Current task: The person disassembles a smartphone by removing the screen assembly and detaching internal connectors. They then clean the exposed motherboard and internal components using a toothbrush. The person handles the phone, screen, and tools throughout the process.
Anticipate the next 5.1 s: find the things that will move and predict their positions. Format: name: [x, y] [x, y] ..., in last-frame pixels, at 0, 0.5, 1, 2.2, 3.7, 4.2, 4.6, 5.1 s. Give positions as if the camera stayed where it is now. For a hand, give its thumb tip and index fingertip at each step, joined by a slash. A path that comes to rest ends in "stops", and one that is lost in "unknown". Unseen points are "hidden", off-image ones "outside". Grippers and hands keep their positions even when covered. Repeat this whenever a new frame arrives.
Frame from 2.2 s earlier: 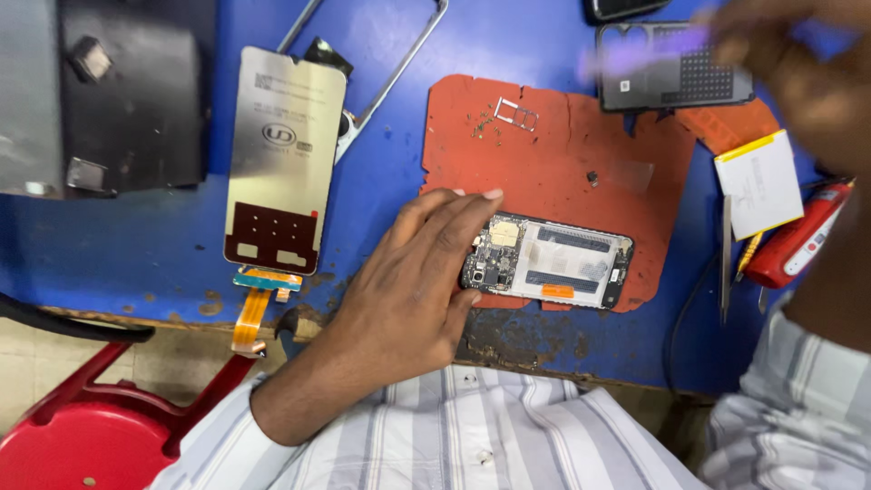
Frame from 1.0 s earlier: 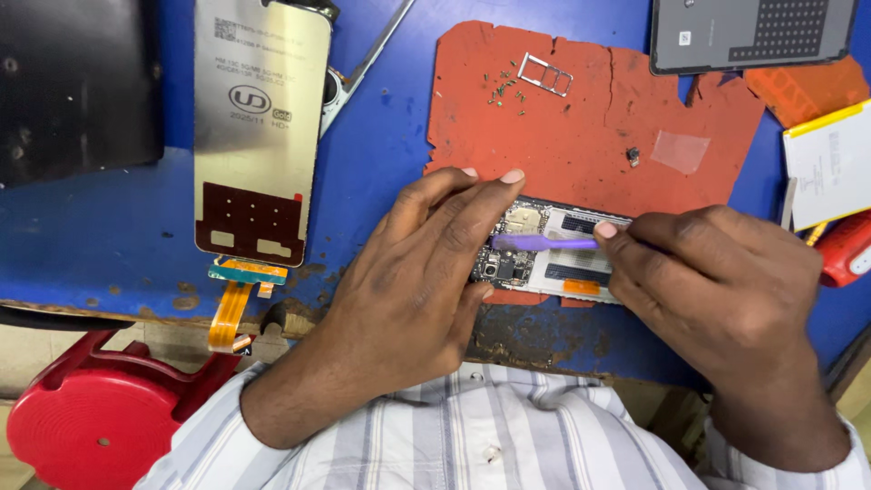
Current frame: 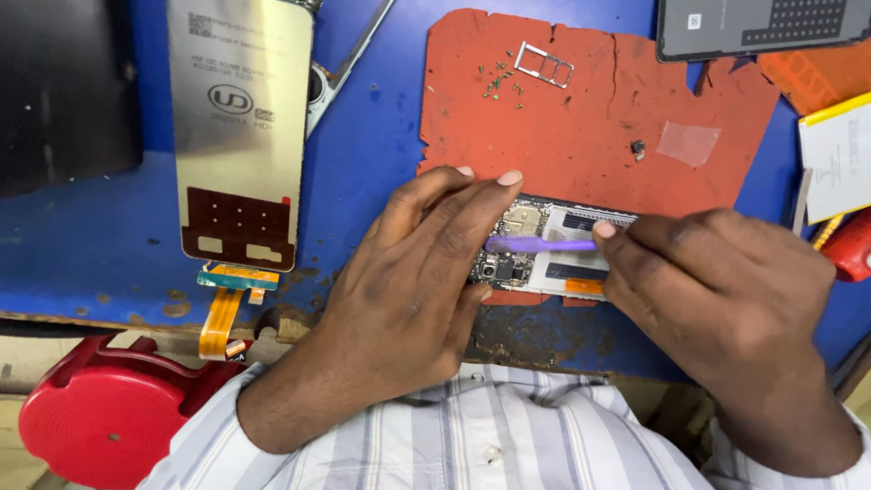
purple toothbrush: [585, 245] [586, 238] [586, 248] [589, 249] [592, 254] [594, 239] [593, 252] [727, 210]
right hand: [604, 258]/[611, 243] [604, 250]/[614, 240] [607, 260]/[611, 238] [607, 258]/[619, 246] [610, 268]/[622, 248] [615, 260]/[624, 243] [609, 265]/[622, 247] [748, 223]/[767, 225]

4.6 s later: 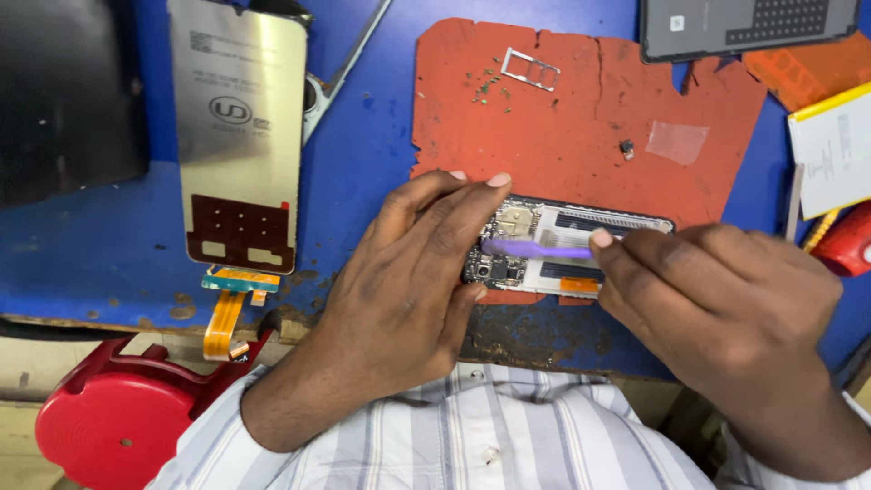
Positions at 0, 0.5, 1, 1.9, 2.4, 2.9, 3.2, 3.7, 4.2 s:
purple toothbrush: [580, 253] [715, 209] [775, 221] [684, 189] [639, 219] stops
tiny camera module: [626, 148] [626, 148] [626, 148] [596, 143] hidden hidden hidden hidden hidden
left hand: [477, 286]/[496, 177] [477, 288]/[494, 177] [497, 302]/[518, 197] [591, 160]/[589, 145] [588, 158]/[595, 145] [582, 167]/[594, 150] [584, 167]/[598, 149] [588, 159]/[593, 150] [590, 162]/[594, 152]
right hand: [597, 265]/[607, 248] [736, 222]/[754, 224] [780, 229]/[800, 217] [702, 244]/[709, 191] [641, 276]/[654, 219] [640, 276]/[649, 219] [637, 275]/[648, 219] [642, 279]/[652, 218] [646, 274]/[654, 218]

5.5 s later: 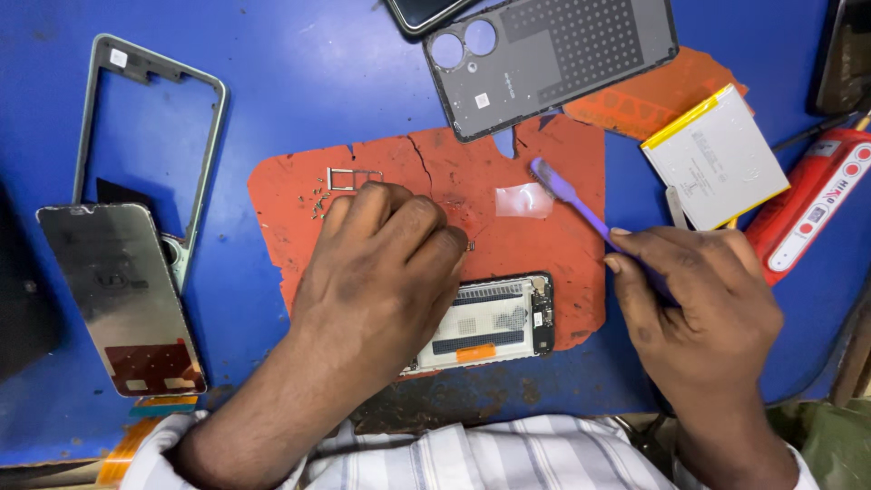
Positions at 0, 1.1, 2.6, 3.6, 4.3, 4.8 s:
purple toothbrush: [599, 226] [588, 233] [586, 235] [586, 234] [592, 248] [592, 248]
tiny camera module: [470, 246] hidden [460, 257] hidden [565, 284] [560, 283]
left hand: [452, 263]/[455, 248] [438, 273]/[454, 255] [444, 274]/[453, 255] [447, 279]/[446, 265] [417, 245]/[422, 240] [410, 237]/[424, 235]
right hand: [615, 254]/[627, 234] [632, 270]/[650, 260] [599, 264]/[620, 237] [606, 265]/[627, 246] [674, 276]/[680, 264] [562, 299]/[577, 275]

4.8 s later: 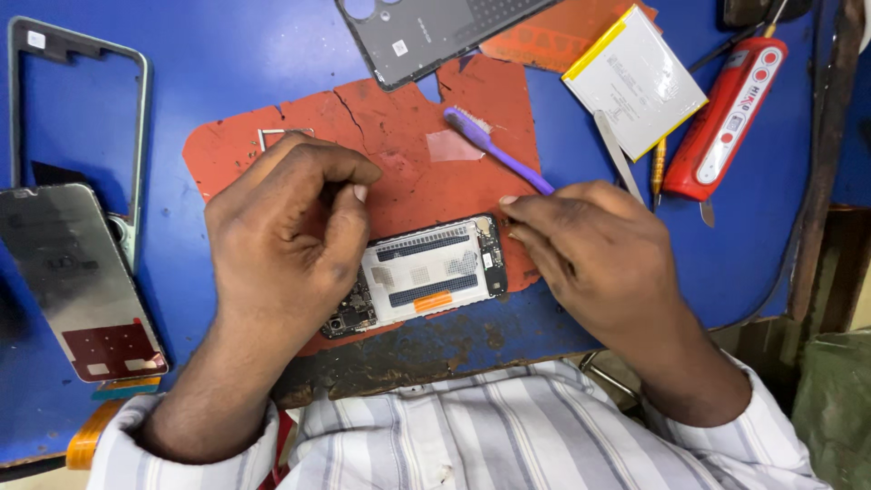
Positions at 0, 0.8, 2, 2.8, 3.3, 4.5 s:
tiny camera module: [506, 218] [462, 298] hidden [462, 300] [459, 299] [450, 292]
left hand: [350, 184]/[361, 178] [452, 307]/[460, 303] outside/[524, 477] [442, 310]/[457, 298] [441, 306]/[457, 295] [437, 299]/[447, 291]
right hand: [512, 235]/[519, 206] [476, 315]/[518, 297] [547, 456]/outside [489, 307]/[565, 283] [486, 310]/[558, 284] [466, 302]/[521, 307]

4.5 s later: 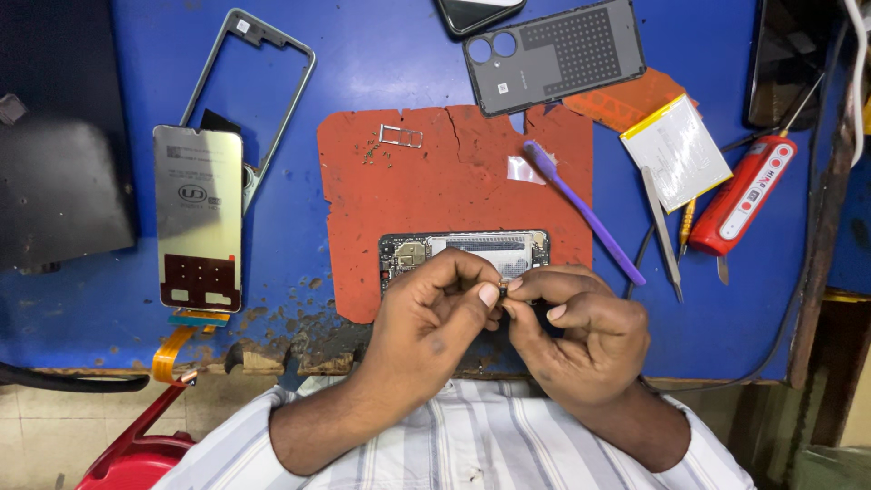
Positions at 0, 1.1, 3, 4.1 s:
opened phone chassis with motherboard: [464, 269] [464, 269] [464, 269] [644, 63]
tiny camera module: [502, 290] [500, 317] [366, 249] [420, 273]
left hand: [489, 294]/[498, 291] [489, 326]/[491, 306] [364, 251]/[350, 246] [419, 285]/[414, 275]
right hand: [512, 304]/[568, 308] [510, 329]/[544, 312] unknown

